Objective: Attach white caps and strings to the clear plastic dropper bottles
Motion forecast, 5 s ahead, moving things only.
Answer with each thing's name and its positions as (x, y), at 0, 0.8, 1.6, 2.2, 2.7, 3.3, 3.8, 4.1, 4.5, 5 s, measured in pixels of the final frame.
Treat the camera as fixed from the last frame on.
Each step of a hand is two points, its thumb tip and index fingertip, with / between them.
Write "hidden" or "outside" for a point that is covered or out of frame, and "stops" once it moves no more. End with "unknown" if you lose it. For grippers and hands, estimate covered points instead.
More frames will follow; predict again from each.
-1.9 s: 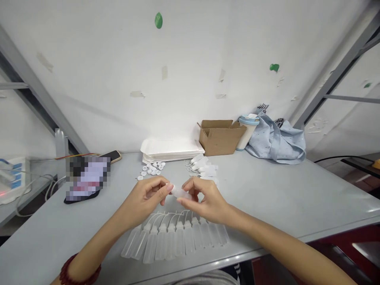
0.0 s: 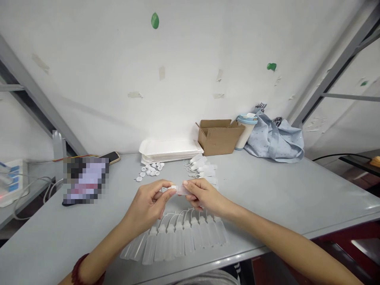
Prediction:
clear dropper bottle with white cap: (183, 191) (182, 192) (184, 190) (184, 185) (202, 161) (197, 162) (196, 162) (196, 162) (196, 162) hidden
clear plastic dropper bottle: hidden hidden hidden hidden (142, 207) (142, 207) (142, 207) (142, 207) (149, 200) (181, 177)
small white cap: (139, 179) (139, 179) (139, 179) (139, 179) (139, 178) (141, 180) (138, 171) (137, 170) (141, 171) (161, 180)
left hand: (175, 190)/(176, 193) (176, 189)/(176, 200) (178, 190)/(173, 205) (172, 185)/(172, 181) (136, 179)/(140, 176) (142, 181)/(145, 178) (141, 171)/(142, 168) (140, 170)/(140, 168) (144, 172)/(143, 170) (164, 180)/(168, 176)
right hand: (182, 181)/(190, 197) (182, 198)/(178, 188) (181, 184)/(188, 196) (184, 180)/(189, 191) (202, 162)/(198, 158) (195, 168)/(191, 169) (136, 205)/(147, 204) (139, 205)/(147, 199) (149, 198)/(148, 191) (176, 178)/(170, 170)

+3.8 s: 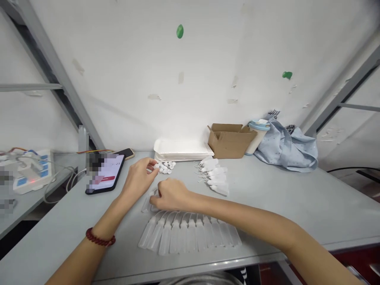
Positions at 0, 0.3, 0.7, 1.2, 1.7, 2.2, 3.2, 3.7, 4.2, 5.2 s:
clear plastic dropper bottle: (154, 203) (155, 202) (162, 196) (193, 176) (193, 180) (194, 180) (193, 180) (193, 181) (195, 184) (194, 184)
small white cap: (156, 167) (155, 166) (158, 167) (179, 176) (186, 178) (187, 179) (190, 178) (189, 179) stops
left hand: (158, 167)/(157, 165) (157, 166)/(156, 164) (160, 168)/(159, 167) (181, 177)/(183, 174) (186, 180)/(188, 176) (186, 182)/(187, 178) (188, 179)/(185, 180) (187, 179)/(185, 185) (188, 185)/(187, 186) (190, 184)/(188, 185)
right hand: (152, 199)/(161, 199) (155, 199)/(161, 194) (163, 193)/(161, 187) (190, 177)/(184, 168) (195, 183)/(188, 176) (195, 184)/(189, 175) (198, 182)/(190, 178) (205, 183)/(187, 181) (197, 184)/(192, 173) (194, 184)/(192, 174)

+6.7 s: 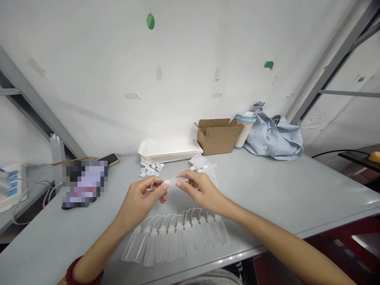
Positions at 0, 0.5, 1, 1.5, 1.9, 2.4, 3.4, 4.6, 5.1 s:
clear plastic dropper bottle: (180, 182) (178, 187) (180, 189) (187, 171) (197, 166) (198, 167) (183, 177) (197, 166) hidden
small white cap: (167, 183) (166, 187) (171, 190) (180, 170) (192, 167) (192, 168) (175, 177) hidden hidden
left hand: (168, 184)/(167, 194) (169, 184)/(167, 204) (172, 193)/(166, 210) (156, 179)/(160, 178) (146, 177)/(153, 172) (146, 177)/(152, 175) (173, 184)/(174, 187) (159, 187)/(167, 184) (161, 181)/(164, 179)
right hand: (177, 182)/(178, 186) (180, 192)/(176, 184) (178, 180)/(194, 189) (187, 169)/(185, 169) (198, 169)/(194, 165) (199, 167)/(194, 167) (183, 177)/(178, 173) (199, 167)/(194, 167) (185, 181)/(181, 183)

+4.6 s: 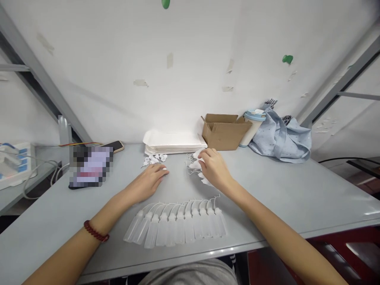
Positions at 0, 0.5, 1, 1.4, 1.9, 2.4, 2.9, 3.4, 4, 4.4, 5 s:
small white cap: (164, 169) (162, 169) (161, 163) (153, 160) (148, 158) (143, 158) (145, 159) (145, 160) (143, 159) (140, 158) (134, 156)
left hand: (162, 176)/(170, 174) (165, 171)/(167, 169) (161, 160)/(164, 163) (154, 157)/(157, 159) (149, 155)/(151, 158) (145, 155)/(146, 157) (146, 156)/(147, 157) (145, 157)/(147, 158) (145, 157)/(145, 158) (142, 158)/(138, 156) (134, 155)/(132, 154)
right hand: (203, 160)/(198, 161) (188, 173)/(184, 175) unknown

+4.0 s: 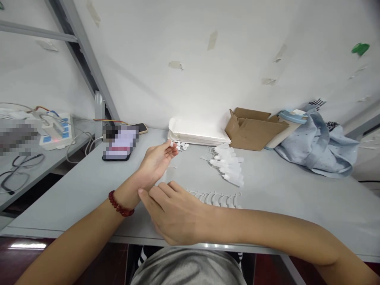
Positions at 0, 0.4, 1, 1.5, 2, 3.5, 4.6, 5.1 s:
clear plastic dropper bottle: hidden (160, 181) (158, 178) (188, 165) (216, 166) (211, 174) (217, 176) (218, 176)
small white cap: (172, 143) (168, 142) (163, 139) (182, 146) (199, 156) (202, 172) (209, 175) (210, 177)
left hand: (173, 142)/(174, 143) (169, 142)/(168, 140) (163, 138)/(162, 137) (183, 142)/(186, 145) (203, 157)/(204, 152) (209, 169)/(202, 177) (213, 177)/(210, 185) (216, 172)/(210, 189)
right hand: (153, 219)/(141, 192) (167, 178)/(171, 181) (156, 179)/(163, 176) (186, 169)/(180, 160) (213, 172)/(209, 160) (213, 174)/(207, 169) (222, 164)/(226, 182) (223, 168)/(225, 182)

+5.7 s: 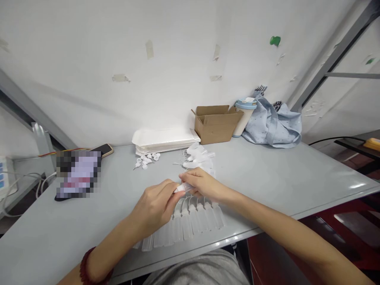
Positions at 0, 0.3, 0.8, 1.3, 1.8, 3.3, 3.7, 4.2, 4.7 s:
clear plastic dropper bottle: (186, 187) (186, 187) (192, 162) (192, 162) (192, 162) hidden hidden hidden hidden
clear plastic dropper bottle: (218, 215) (218, 215) (218, 215) (218, 215) (219, 215) (184, 181) (185, 183) stops
small white cap: (179, 188) (179, 188) (185, 160) (184, 161) (184, 161) hidden hidden hidden hidden
small white cap: hidden hidden hidden (147, 166) (152, 170) (174, 179) (177, 182) (177, 183) (179, 185)
left hand: (180, 193)/(180, 197) (179, 192)/(178, 197) (149, 163)/(150, 163) (148, 170)/(150, 169) (153, 173)/(155, 172) (177, 179)/(176, 179) (178, 182)/(178, 183) (178, 182)/(182, 183) (180, 183)/(175, 195)
right hand: (178, 174)/(192, 184) (179, 175)/(193, 186) (190, 159)/(191, 157) (200, 155)/(195, 149) (219, 214)/(234, 211) (181, 184)/(175, 173) (182, 180)/(181, 177) stops

